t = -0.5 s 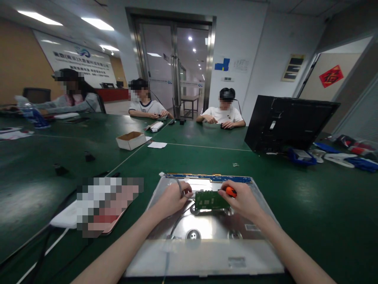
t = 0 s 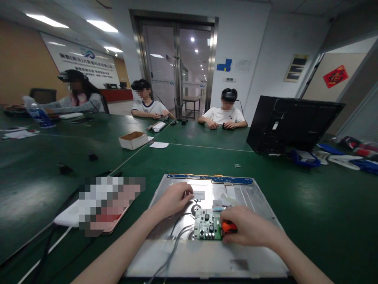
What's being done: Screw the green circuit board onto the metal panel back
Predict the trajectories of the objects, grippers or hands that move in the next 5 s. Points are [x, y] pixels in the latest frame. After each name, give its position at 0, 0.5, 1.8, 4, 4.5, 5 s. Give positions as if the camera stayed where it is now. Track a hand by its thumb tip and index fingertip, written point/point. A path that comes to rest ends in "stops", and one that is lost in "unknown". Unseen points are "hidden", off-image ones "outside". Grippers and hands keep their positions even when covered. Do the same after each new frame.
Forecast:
orange and black screwdriver: [229, 227] [234, 219] [237, 214] hidden hidden hidden
left hand: [193, 195]/[192, 198] [194, 201]/[195, 203] [198, 209]/[198, 208] [198, 212]/[202, 212] stops
right hand: [226, 243]/[227, 233] [226, 233]/[225, 224] [233, 186]/[226, 209] unknown

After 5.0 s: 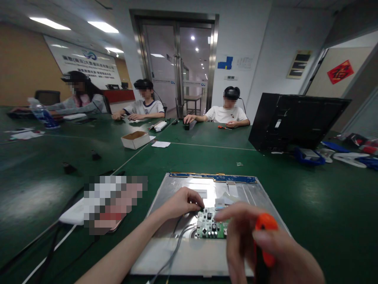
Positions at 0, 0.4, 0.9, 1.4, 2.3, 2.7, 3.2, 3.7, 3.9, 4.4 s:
orange and black screwdriver: hidden [219, 181] [214, 184] [212, 186] [208, 185] [205, 184] [205, 185] [204, 186] stops

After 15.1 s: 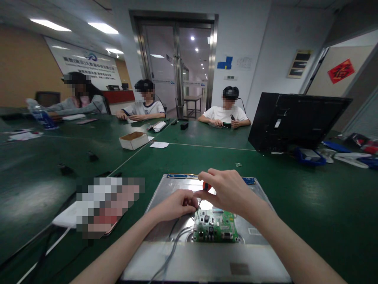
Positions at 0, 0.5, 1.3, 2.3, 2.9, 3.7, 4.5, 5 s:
right hand: [198, 193]/[204, 188] [199, 191]/[201, 186] [202, 189]/[199, 182] [203, 192]/[201, 185] [199, 194]/[202, 187] [204, 192]/[202, 185] [205, 193]/[196, 180] [205, 188]/[203, 180]

